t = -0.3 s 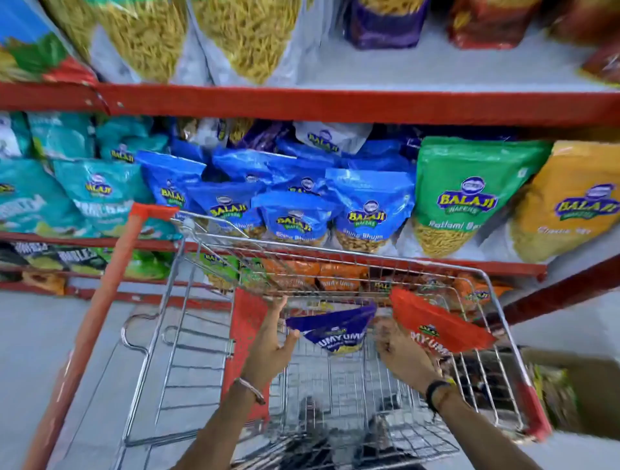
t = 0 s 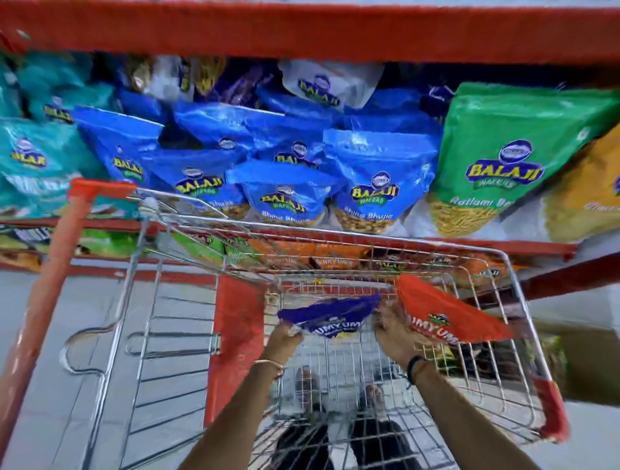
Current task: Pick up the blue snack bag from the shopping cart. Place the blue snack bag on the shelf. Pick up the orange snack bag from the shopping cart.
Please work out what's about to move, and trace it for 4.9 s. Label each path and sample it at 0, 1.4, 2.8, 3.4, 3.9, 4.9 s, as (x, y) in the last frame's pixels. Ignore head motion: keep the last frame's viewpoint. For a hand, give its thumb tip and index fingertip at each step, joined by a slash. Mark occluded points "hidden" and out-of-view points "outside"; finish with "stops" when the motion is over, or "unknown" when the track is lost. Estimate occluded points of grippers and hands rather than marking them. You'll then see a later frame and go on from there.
blue Numyums snack bag: (331, 318) hidden outside outside outside outside

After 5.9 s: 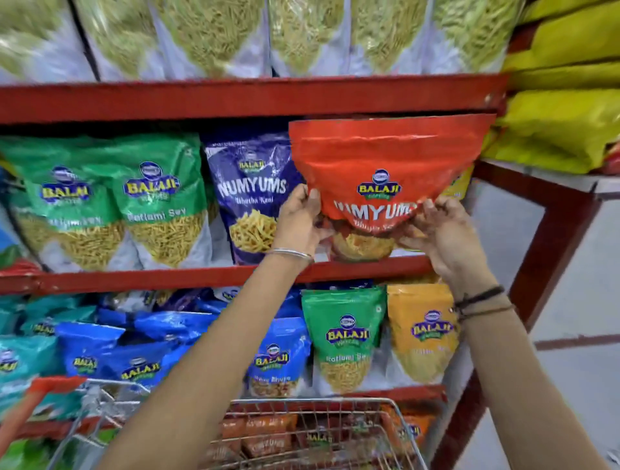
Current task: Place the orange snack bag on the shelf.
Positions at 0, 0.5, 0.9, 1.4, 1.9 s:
orange Numyums snack bag: (378, 189) (362, 177) (349, 181) (349, 186) (353, 192)
left hand: (321, 193)/(329, 189) (321, 173)/(328, 175) (316, 170)/(310, 172) (316, 203)/(323, 202) (308, 207)/(326, 216)
right hand: (423, 202)/(431, 207) (393, 182)/(394, 183) (389, 169)/(378, 175) (398, 194)/(375, 209) (413, 206)/(382, 224)

